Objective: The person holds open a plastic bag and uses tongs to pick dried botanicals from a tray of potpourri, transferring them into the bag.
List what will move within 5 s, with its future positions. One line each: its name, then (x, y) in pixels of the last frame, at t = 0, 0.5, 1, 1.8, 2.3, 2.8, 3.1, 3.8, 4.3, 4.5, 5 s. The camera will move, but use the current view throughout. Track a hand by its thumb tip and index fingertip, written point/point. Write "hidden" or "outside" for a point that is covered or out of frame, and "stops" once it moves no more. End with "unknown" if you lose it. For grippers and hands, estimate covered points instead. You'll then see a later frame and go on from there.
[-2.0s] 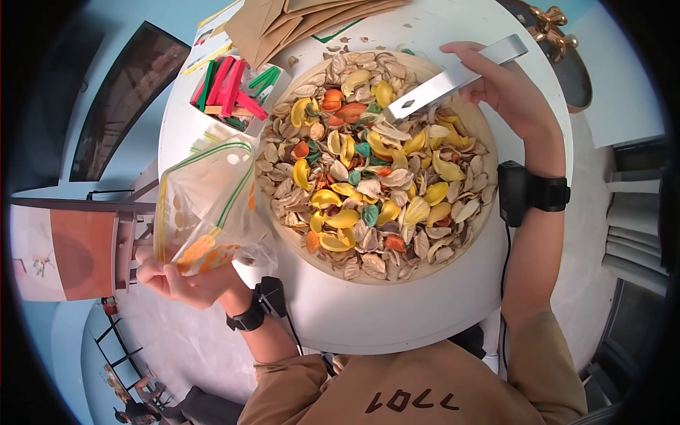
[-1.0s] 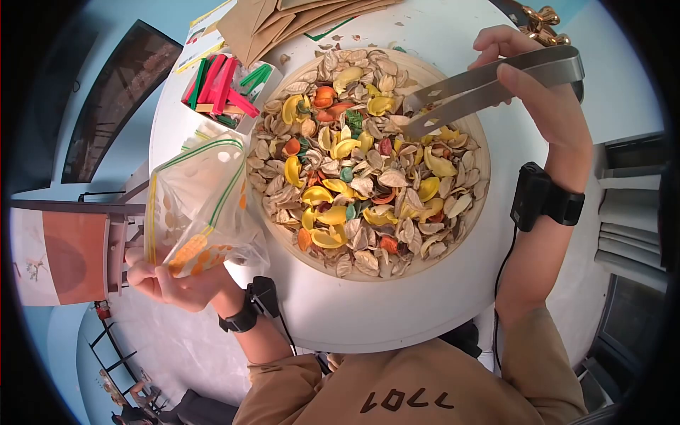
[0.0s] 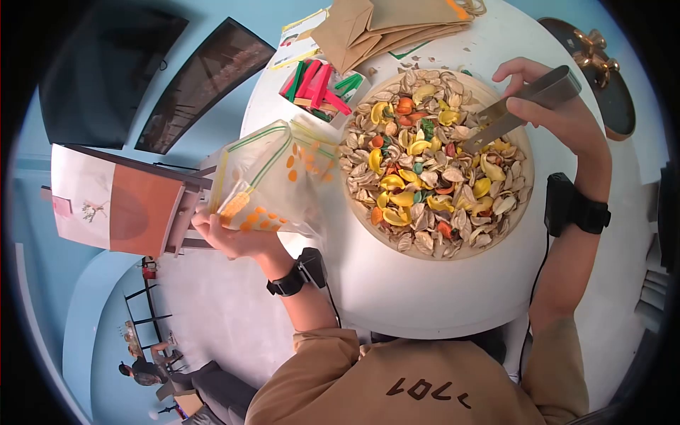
zip bag with dark contents: (263, 183) (212, 169) (261, 144) (265, 146) (262, 146) (251, 160) (263, 170) stops
zip bag with orange print and green-yellow seal: (314, 165) (314, 165) (314, 165) (314, 165) (314, 165) (314, 165) (301, 184) (267, 174) (319, 234) (330, 239) (342, 254)
left hand: (211, 219)/(214, 217) (166, 169)/(166, 175) (267, 122)/(255, 107) (296, 134)/(275, 116) (299, 127)/(274, 116) (302, 134)/(288, 123) (324, 185)/(310, 175) (235, 169)/(235, 168) (334, 255)/(331, 253) (354, 266)/(350, 255) (356, 230)/(347, 187)
right hand: (508, 106)/(498, 83) (509, 111)/(499, 87) (507, 114)/(500, 90) (507, 115)/(493, 87) (501, 116)/(487, 88) (507, 120)/(493, 89) (506, 119)/(494, 90) (504, 117)/(496, 86) (504, 116)/(491, 86) (499, 121)/(489, 90) (500, 125)/(492, 89)

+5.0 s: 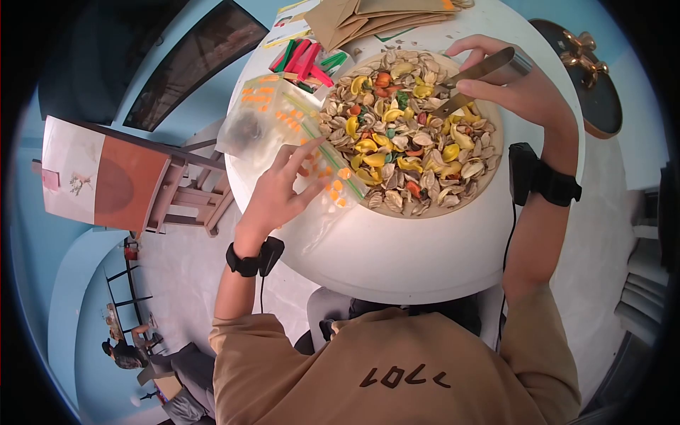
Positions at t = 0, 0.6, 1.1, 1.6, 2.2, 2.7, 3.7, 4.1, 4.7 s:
metal tongs: (481, 80) (485, 79) (467, 67) (390, 111) (386, 121) (368, 129) (483, 60) (491, 69) (475, 77)
zip bag with orange print and green-yellow seal: (313, 197) (316, 197) (322, 193) (333, 194) (326, 191) (340, 205) (322, 141) (352, 137) (365, 147)
left hand: (329, 184)/(323, 144) (332, 172)/(323, 151) (324, 170)/(314, 161) (325, 177)/(313, 166) (295, 179)/(283, 176) (315, 183)/(305, 173) (278, 128)/(275, 119) (321, 122)/(311, 111) (337, 157)/(326, 145)
right hand: (461, 87)/(456, 59) (468, 86)/(453, 60) (436, 68)/(427, 51) (360, 129)/(349, 121) (370, 147)/(361, 134) (330, 157)/(329, 145) (451, 17)/(448, 31) (477, 16)/(490, 46) (470, 17)/(486, 60)

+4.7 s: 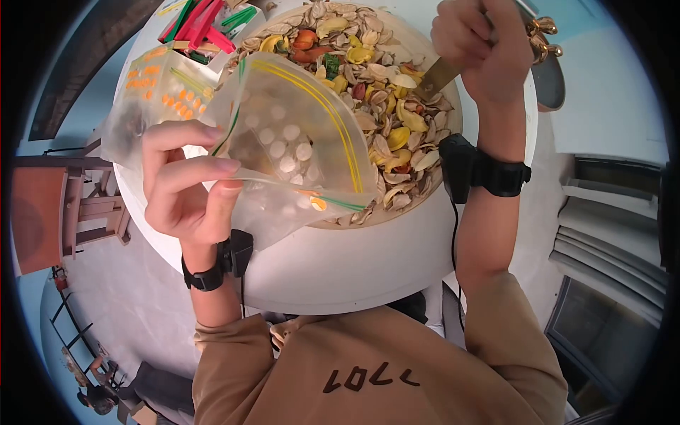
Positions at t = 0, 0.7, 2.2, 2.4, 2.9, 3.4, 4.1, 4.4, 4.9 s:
metal tongs: (467, 51) (455, 67) (457, 49) (460, 47) (471, 45) (459, 45) (477, 47) (459, 49) (448, 49)
golden yellow dried pod: hidden (352, 102) (302, 183) stops
left hand: (242, 178)/(222, 157) (269, 189)/(256, 171) (264, 207)/(249, 185) stops
right hand: outside/(489, 33) outside/(546, 41) outside/(496, 22) outside/(502, 26) outside/(519, 29) outside/(494, 19) outside/(523, 38) outside/(504, 21) outside/(475, 21)

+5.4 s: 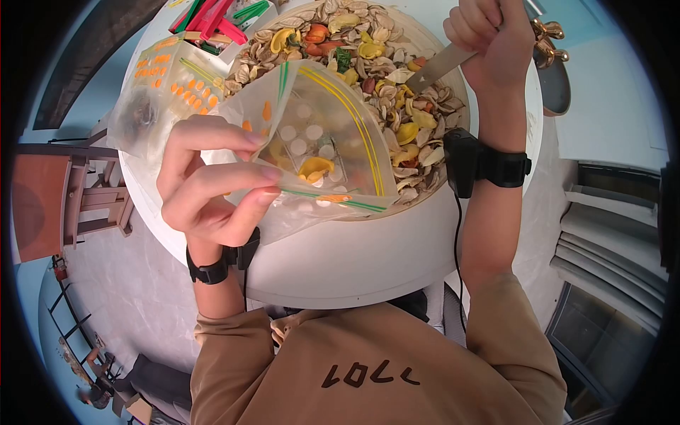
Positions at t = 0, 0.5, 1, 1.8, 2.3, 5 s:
metal tongs: (467, 47) (465, 48) (483, 50) (465, 74) (462, 75) (467, 46)
yellow dried pod: hidden hidden (407, 83) (352, 110) (334, 158) (333, 159)
cream dried petal: hidden hidden hidden (369, 111) (327, 130) (325, 132)
right hand: outside/(506, 26) outside/(505, 29) outside/(526, 33) unknown

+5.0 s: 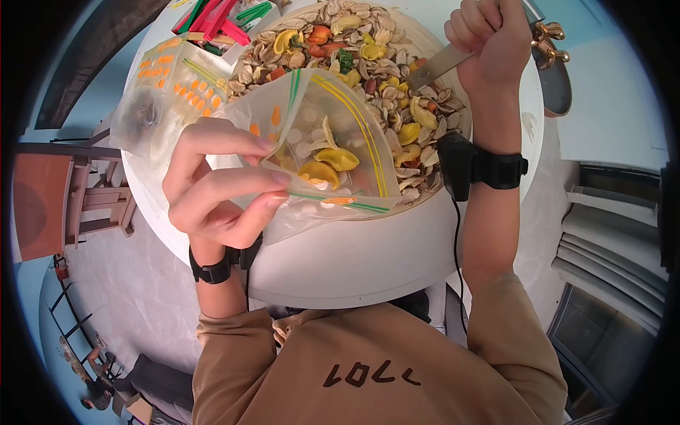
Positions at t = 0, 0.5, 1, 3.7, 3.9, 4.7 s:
metal tongs: (467, 47) (462, 48) (468, 48) (481, 42) stops

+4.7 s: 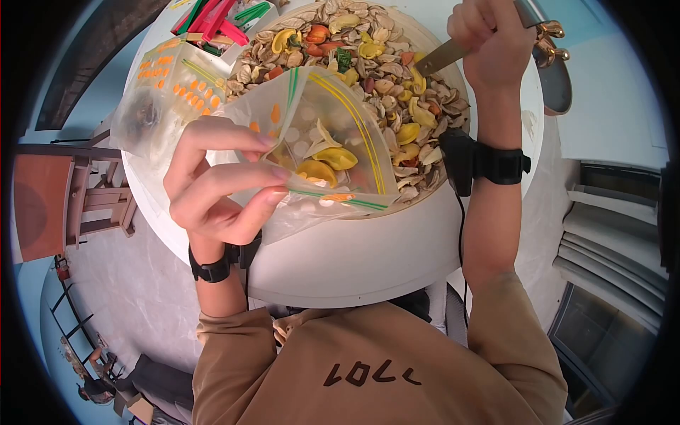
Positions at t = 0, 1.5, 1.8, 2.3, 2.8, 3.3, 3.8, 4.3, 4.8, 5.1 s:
metal tongs: (476, 38) (464, 45) (465, 45) (460, 39) (468, 41) (456, 68) (478, 42) (422, 31) (418, 18) (449, 34)
zip bag with orange print and green-yellow seal: (308, 151) (309, 151) (309, 151) (309, 151) (309, 152) (310, 151) (309, 152) (228, 144) (236, 166) (272, 173)
golden yellow dried pod: (316, 172) (316, 171) (316, 172) (315, 172) (315, 172) (316, 172) (317, 172) (267, 152) (245, 194) (247, 199)
yellow dried pod: (335, 157) (335, 158) (335, 158) (335, 158) (334, 158) (336, 158) (336, 159) (278, 144) hidden hidden
cream dried petal: (326, 134) (326, 135) (326, 135) (326, 136) (326, 136) (326, 137) (327, 133) (255, 124) hidden hidden
small yellow dried pod: hidden hidden hidden hidden (398, 67) (341, 111) (299, 145) hidden hidden hidden
right hand: outside/(502, 28) outside/(479, 25) outside/(491, 22) outside/(478, 10) outside/(505, 24) outside/(553, 47) outside/(542, 8) (427, 1)/outside (417, 36)/(397, 9) (420, 73)/(406, 56)

